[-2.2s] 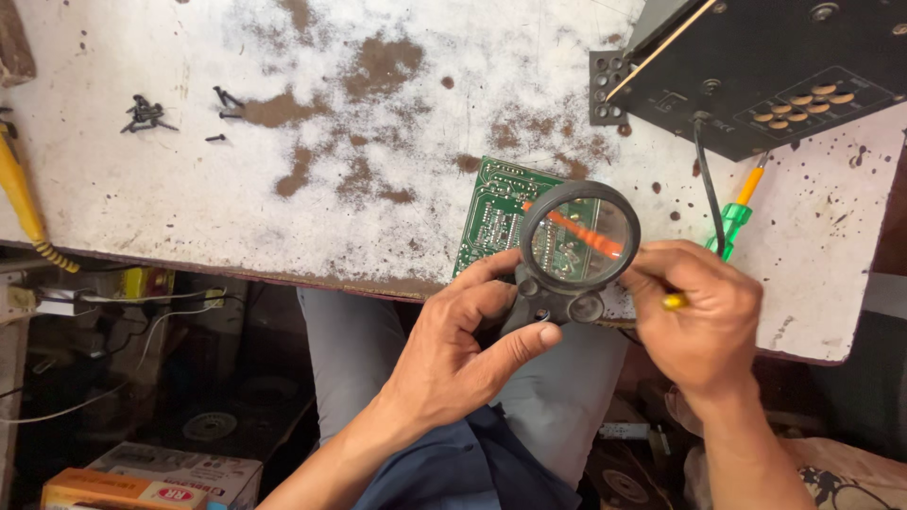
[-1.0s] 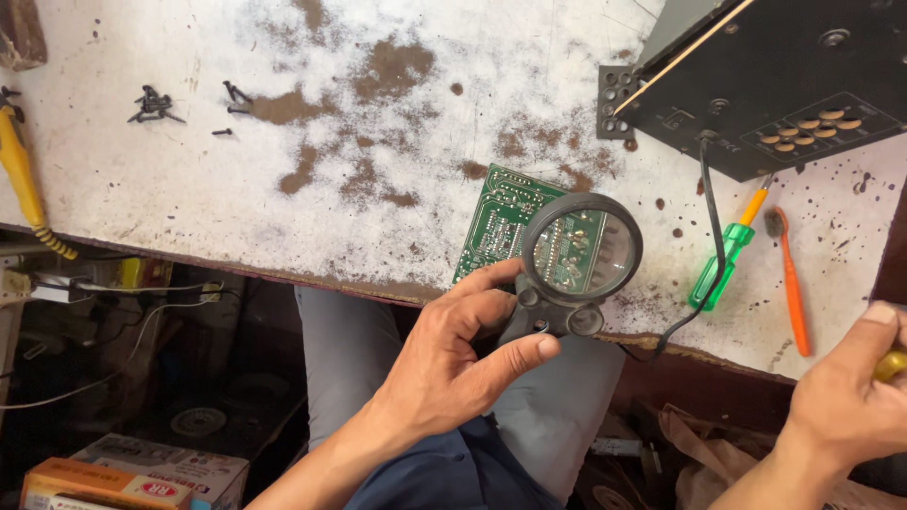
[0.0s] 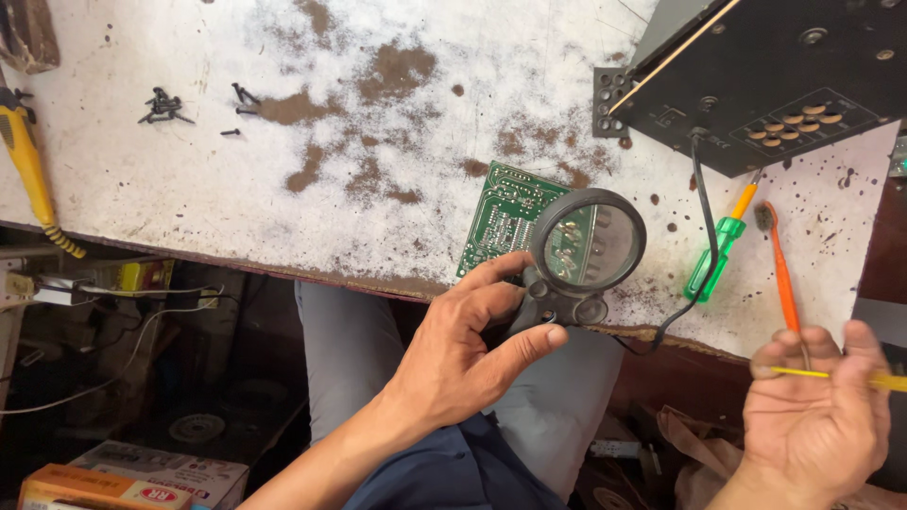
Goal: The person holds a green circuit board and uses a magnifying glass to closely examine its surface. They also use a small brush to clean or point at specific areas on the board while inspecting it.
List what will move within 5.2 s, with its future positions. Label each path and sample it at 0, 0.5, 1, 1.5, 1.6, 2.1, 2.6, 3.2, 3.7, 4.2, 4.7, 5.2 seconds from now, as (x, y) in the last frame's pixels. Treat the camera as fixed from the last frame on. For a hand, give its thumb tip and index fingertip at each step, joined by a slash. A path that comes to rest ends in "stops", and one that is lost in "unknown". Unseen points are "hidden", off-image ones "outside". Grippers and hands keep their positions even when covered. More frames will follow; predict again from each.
black magnifying glass: (582, 256) (595, 267) (595, 270) (603, 285) (602, 285) (601, 288) (607, 305) (603, 304) (600, 298) stops
small yellow screwdriver: (850, 378) (850, 367) (840, 370) (845, 377) (847, 378) (826, 382) (822, 355) (680, 293) (646, 292) stops
left hand: (563, 337)/(514, 339) (565, 348)/(536, 314) (566, 348)/(549, 312) (568, 360)/(533, 341) (566, 360)/(536, 338) (567, 363)/(545, 337) (562, 378)/(535, 346) (559, 377)/(524, 352) (561, 371)/(525, 346) stops
right hand: (871, 371)/(854, 340) (849, 369)/(802, 355) (840, 370)/(792, 360) (844, 381)/(801, 356) (850, 383)/(804, 358) (819, 384)/(781, 367) (798, 338)/(795, 310) (661, 286)/(674, 281) (639, 293)/(656, 281) (613, 303)/(659, 287) (605, 301)/(656, 296) (616, 293)/(661, 296)

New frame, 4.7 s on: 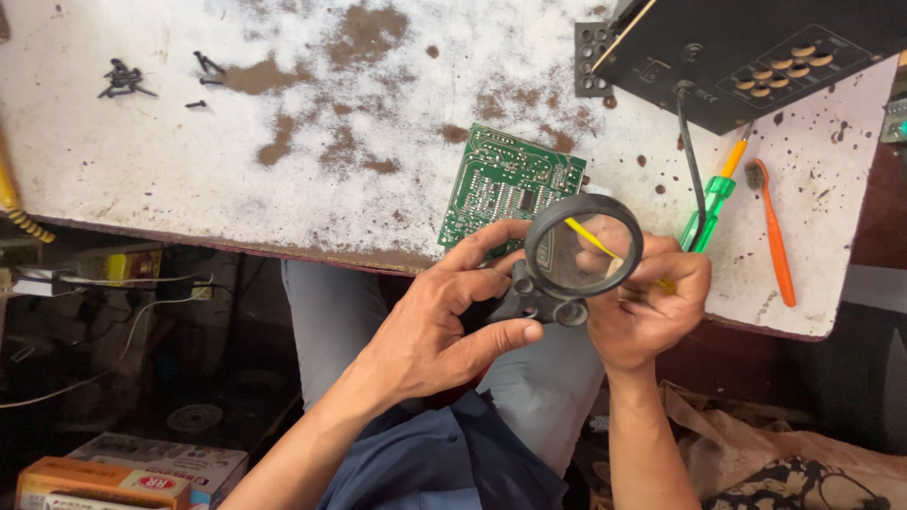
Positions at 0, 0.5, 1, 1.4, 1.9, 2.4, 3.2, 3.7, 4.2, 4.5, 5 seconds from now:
small yellow screwdriver: (625, 261) (629, 256) (629, 255) (630, 256) (640, 245) (635, 254) (620, 262) (630, 258) (640, 257) stops
right hand: (587, 268)/(639, 261) (599, 260)/(646, 261) (597, 264)/(645, 260) (598, 261)/(647, 260) (600, 259)/(651, 256) (599, 260)/(650, 255) (589, 262)/(635, 263) (593, 262)/(643, 256) (605, 259)/(653, 260) stops

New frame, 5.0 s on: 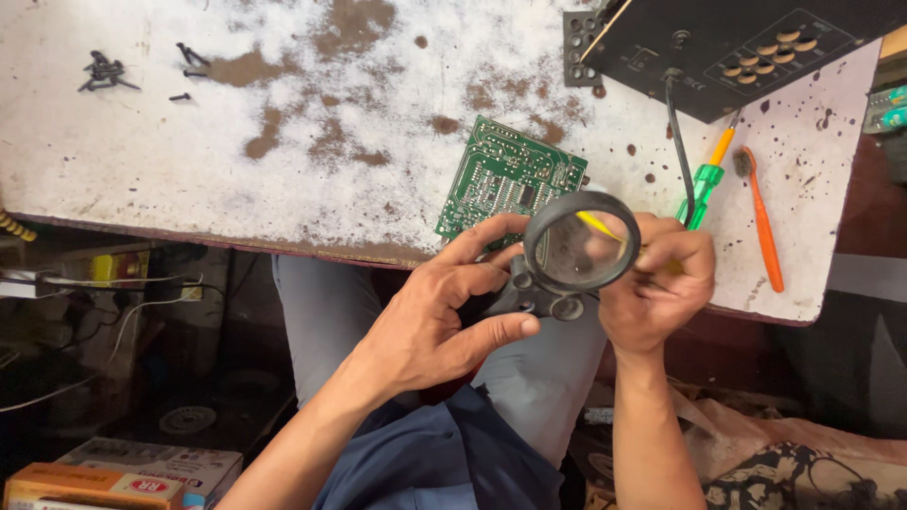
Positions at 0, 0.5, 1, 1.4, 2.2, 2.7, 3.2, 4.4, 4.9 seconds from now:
orange toothbrush: (762, 221) (762, 221) (762, 221) (759, 216) (649, 240) (579, 279) (607, 249) (756, 199) (756, 199)
small yellow screwdriver: (633, 246) (635, 249) (651, 259) (785, 269) (711, 300) (664, 333) (681, 297) (699, 241) (647, 224)
left hand: (538, 329)/(501, 310) (538, 334)/(499, 311) (538, 335)/(496, 314) (535, 335)/(499, 316) (535, 333)/(501, 312) (540, 338)/(518, 304) (532, 337)/(509, 308) (535, 338)/(496, 314) (535, 340)/(504, 307)
right hand: (599, 247)/(646, 255) (601, 254)/(646, 253) (646, 253)/(699, 243) (757, 240)/(776, 231) (644, 277)/(646, 282) (621, 288)/(625, 291) (618, 271)/(624, 270) (694, 239)/(667, 225) (600, 218)/(622, 198)

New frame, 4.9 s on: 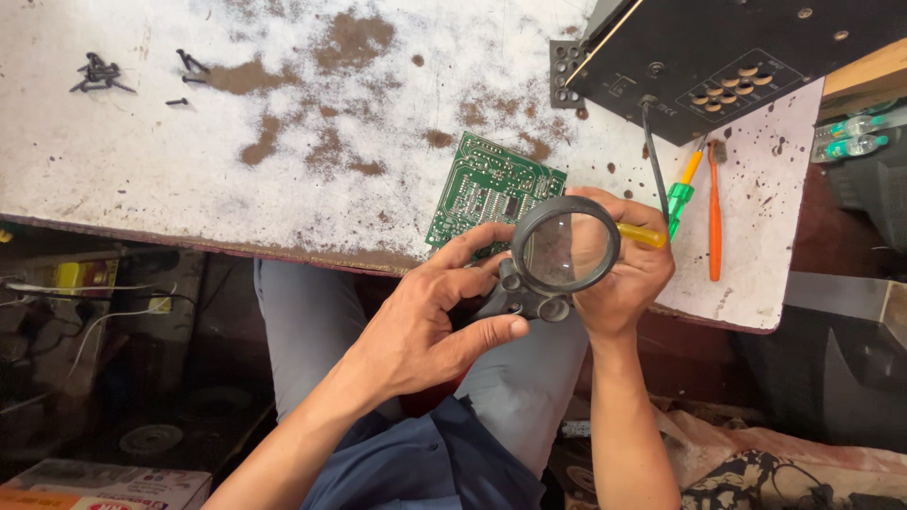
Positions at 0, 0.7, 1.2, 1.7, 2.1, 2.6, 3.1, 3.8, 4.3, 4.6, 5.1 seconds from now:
left hand: (524, 336)/(493, 307) (524, 333)/(498, 302) (527, 331)/(507, 297) (528, 333)/(506, 300) (527, 334)/(509, 298) (526, 335)/(512, 292) (528, 334)/(514, 289) stops

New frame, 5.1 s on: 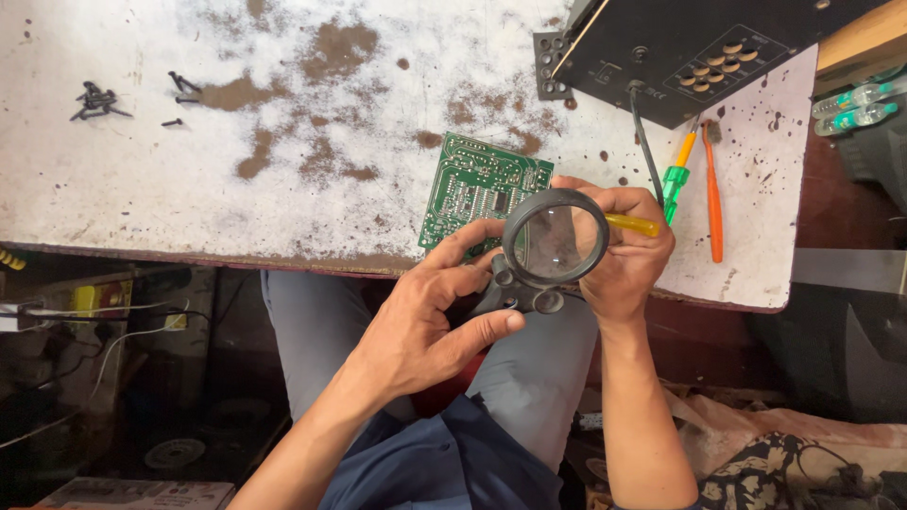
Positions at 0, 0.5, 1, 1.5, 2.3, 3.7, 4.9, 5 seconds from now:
small yellow screwdriver: (615, 221) (617, 227) (612, 242) (614, 238) stops

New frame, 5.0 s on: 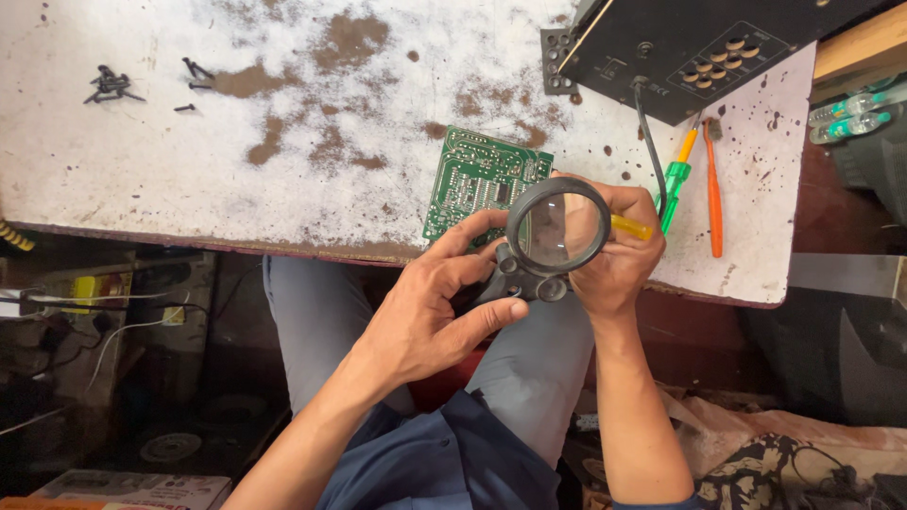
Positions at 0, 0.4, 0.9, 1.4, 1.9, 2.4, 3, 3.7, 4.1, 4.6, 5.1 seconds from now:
black magnifying glass: (554, 239) (555, 240) (555, 241) (551, 241) (549, 239) (546, 239) (546, 236) (545, 222) stops
orange toothbrush: (714, 187) (714, 187) (714, 187) (714, 187) (722, 196) (631, 215) (601, 242) (757, 189) (740, 167) stops
small yellow screwdriver: (616, 222) (619, 224) (615, 219) (636, 226) (744, 234) (692, 241) (665, 256) (794, 241) (815, 222) (801, 225) (653, 178)
left hand: (526, 316)/(519, 268) (528, 317)/(523, 265) (525, 314)/(511, 280) (526, 311)/(513, 277) (517, 314)/(519, 260) (513, 315)/(513, 269) (517, 311)/(507, 272) (518, 297)/(501, 267) (517, 300)/(494, 279) (516, 300)/(483, 283) (513, 295)/(493, 275)
right hand: (575, 198)/(583, 197) (573, 198)/(581, 196) (575, 198)/(581, 199) (599, 218)/(617, 213) (733, 220)/(734, 216) (652, 232)/(638, 232) (630, 244)/(614, 243) (773, 222)/(758, 227) (787, 231)/(786, 218) (779, 228)/(765, 232) (598, 181)/(587, 179)

